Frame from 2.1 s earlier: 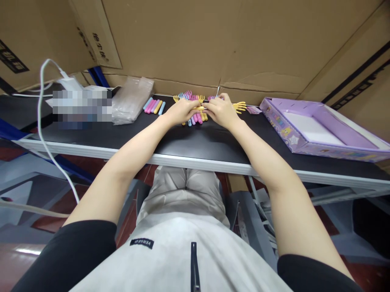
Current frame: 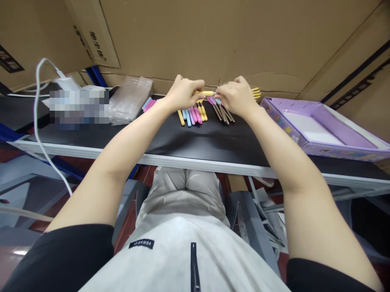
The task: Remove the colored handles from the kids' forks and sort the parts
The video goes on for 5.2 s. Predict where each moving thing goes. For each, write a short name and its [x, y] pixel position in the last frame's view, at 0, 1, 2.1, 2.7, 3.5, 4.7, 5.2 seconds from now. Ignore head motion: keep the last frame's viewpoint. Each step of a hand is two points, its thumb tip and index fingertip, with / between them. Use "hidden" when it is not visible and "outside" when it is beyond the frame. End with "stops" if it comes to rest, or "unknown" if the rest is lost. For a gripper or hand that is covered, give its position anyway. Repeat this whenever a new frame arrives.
yellow-headed metal fork: [236, 94] [238, 95] [241, 96] [259, 92] [262, 90] [227, 106] [225, 107]
yellow fork handle: [205, 93] [205, 94] [201, 94] [183, 86] hidden hidden [164, 107]
left hand: [202, 96]/[198, 97] [196, 96]/[192, 97] [189, 96]/[185, 97] [174, 87]/[165, 91] [167, 105]/[162, 105] [186, 109]/[180, 106] [183, 114]/[180, 112]
right hand: [213, 94]/[214, 98] [216, 96]/[217, 99] [227, 96]/[225, 100] [251, 96]/[250, 99] [257, 92]/[258, 93] [230, 111]/[222, 109] [224, 111]/[218, 109]

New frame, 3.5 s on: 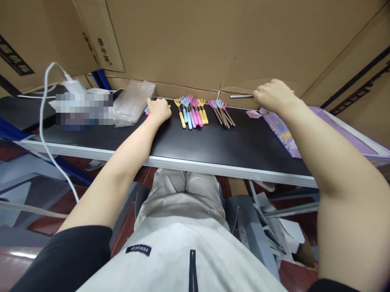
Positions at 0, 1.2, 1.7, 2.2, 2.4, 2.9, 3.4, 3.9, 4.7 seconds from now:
yellow-headed metal fork: [262, 96] [227, 110] [226, 111] hidden hidden hidden hidden hidden [225, 114]
yellow-headed metal fork: [179, 105] [178, 103] [180, 104] [179, 104] [182, 95] [224, 107] [223, 112] [225, 105] [251, 89]
yellow fork handle: [182, 120] [183, 122] [178, 123] [173, 124] [180, 121] [201, 110] [200, 113] [200, 109] [168, 97]
left hand: [169, 109]/[164, 108] [187, 113]/[181, 110] [184, 117]/[182, 116] [178, 114]/[179, 109] [177, 109]/[180, 103] [201, 114]/[202, 111] [199, 115]/[196, 117] [201, 109]/[196, 113] [170, 100]/[169, 99]
right hand: [256, 97]/[258, 99] [230, 115]/[223, 113] [224, 115]/[219, 113] unknown

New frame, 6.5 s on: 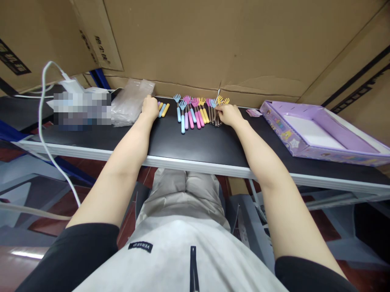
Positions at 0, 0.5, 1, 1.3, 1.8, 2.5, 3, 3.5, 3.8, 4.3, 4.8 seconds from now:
blue-headed metal fork: [177, 101] [177, 100] [184, 84] [220, 98] [223, 106] [227, 100] [244, 97] [236, 101] [235, 101] [228, 99] [218, 111]
blue fork handle: [179, 114] [179, 108] [179, 100] [198, 104] [200, 109] [204, 103] [166, 93] hidden hidden hidden [147, 106]
left hand: [164, 98]/[158, 104] [180, 112]/[177, 109] [181, 106]/[180, 104] [194, 107]/[194, 106] [196, 112]/[195, 110] [197, 107]/[195, 106] [169, 94]/[164, 97] [160, 103]/[155, 101] [159, 103]/[153, 102] [164, 100]/[163, 99] [177, 114]/[178, 113]
right hand: [219, 111]/[213, 112] [219, 110]/[213, 111] [217, 106]/[209, 101] [207, 105]/[200, 96] [204, 109]/[201, 110] [213, 101]/[207, 102] [237, 101]/[237, 99] [230, 101]/[230, 103] [229, 101]/[228, 102] [226, 102]/[220, 100] [222, 111]/[214, 111]

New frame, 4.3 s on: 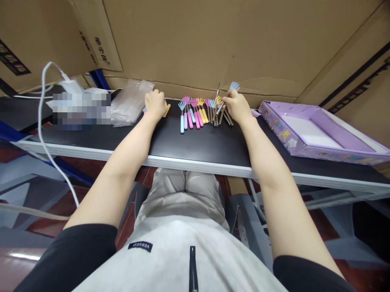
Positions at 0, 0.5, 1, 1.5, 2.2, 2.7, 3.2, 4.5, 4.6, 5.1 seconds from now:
blue-headed metal fork: [227, 99] [217, 111] [217, 112] [217, 112] hidden hidden hidden [219, 113] stops
blue-headed metal fork: [182, 108] [182, 108] [182, 108] [182, 107] [215, 102] [223, 98] [224, 96] [250, 90] [243, 86] [229, 102]
blue fork handle: [182, 124] [182, 124] [183, 126] [185, 126] [194, 111] [201, 105] [202, 104] [166, 92] [165, 94] [158, 99]
left hand: [163, 100]/[163, 100] [176, 115]/[178, 113] [184, 113]/[180, 114] [186, 118]/[182, 119] [194, 114]/[194, 112] [198, 109]/[195, 111] [200, 107]/[196, 110] [165, 92]/[160, 99] [166, 95]/[160, 100] [158, 104]/[149, 97]
right hand: [225, 102]/[219, 100] [221, 111]/[213, 112] [221, 110]/[214, 110] [219, 110]/[212, 111] [199, 109]/[193, 109] [206, 103]/[202, 106] [209, 101]/[207, 104] [252, 89]/[252, 92] [246, 87]/[246, 88] [227, 102]/[226, 104]

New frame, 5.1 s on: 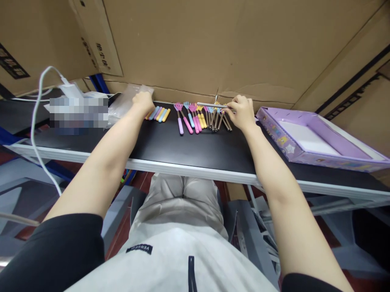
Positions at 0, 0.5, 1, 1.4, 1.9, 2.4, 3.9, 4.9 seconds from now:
blue-headed metal fork: [227, 108] [224, 107] [218, 110] [215, 111] [213, 113] [214, 116] [212, 116] [217, 115]
blue fork handle: [158, 103] [151, 107] [145, 111] stops
purple-headed metal fork: [178, 110] [178, 110] [178, 110] [178, 110] [178, 110] [178, 109] [182, 97] [189, 98]
purple fork handle: [180, 126] [180, 126] [180, 126] [180, 126] [180, 126] [181, 129] hidden [180, 111]
left hand: [156, 108]/[148, 101] [171, 87]/[158, 93] [177, 117]/[179, 118] [174, 118]/[176, 119] [172, 117]/[172, 117] [182, 122]/[180, 119] [175, 117]/[175, 109] [179, 114]/[181, 108]
right hand: [225, 108]/[224, 109] [224, 109]/[223, 109] [217, 107]/[212, 109] [217, 110]/[210, 110] [215, 114]/[208, 111] [216, 116]/[211, 111] [210, 112]/[210, 109] [189, 123]/[186, 121]

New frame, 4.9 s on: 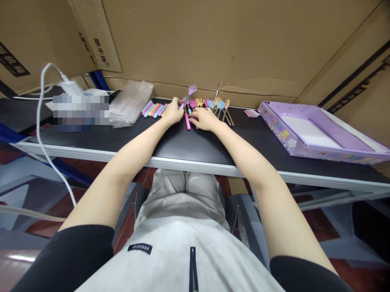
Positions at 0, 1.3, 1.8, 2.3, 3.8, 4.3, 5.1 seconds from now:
purple-headed metal fork: [190, 93] [216, 88] [226, 84] [231, 84] [235, 88] [234, 90] hidden
purple fork handle: [182, 106] [194, 106] [204, 101] [209, 100] [213, 101] [213, 102] [213, 105]
left hand: [180, 109]/[182, 103] [197, 106]/[191, 113] [204, 104]/[195, 112] [206, 105]/[199, 113] [206, 107]/[201, 112] [209, 107]/[203, 115] [206, 111]/[201, 116]
right hand: [190, 119]/[187, 117] [192, 86]/[203, 102] [203, 80]/[211, 94] [212, 81]/[218, 92] [223, 83]/[225, 91] [221, 83]/[227, 92] unknown

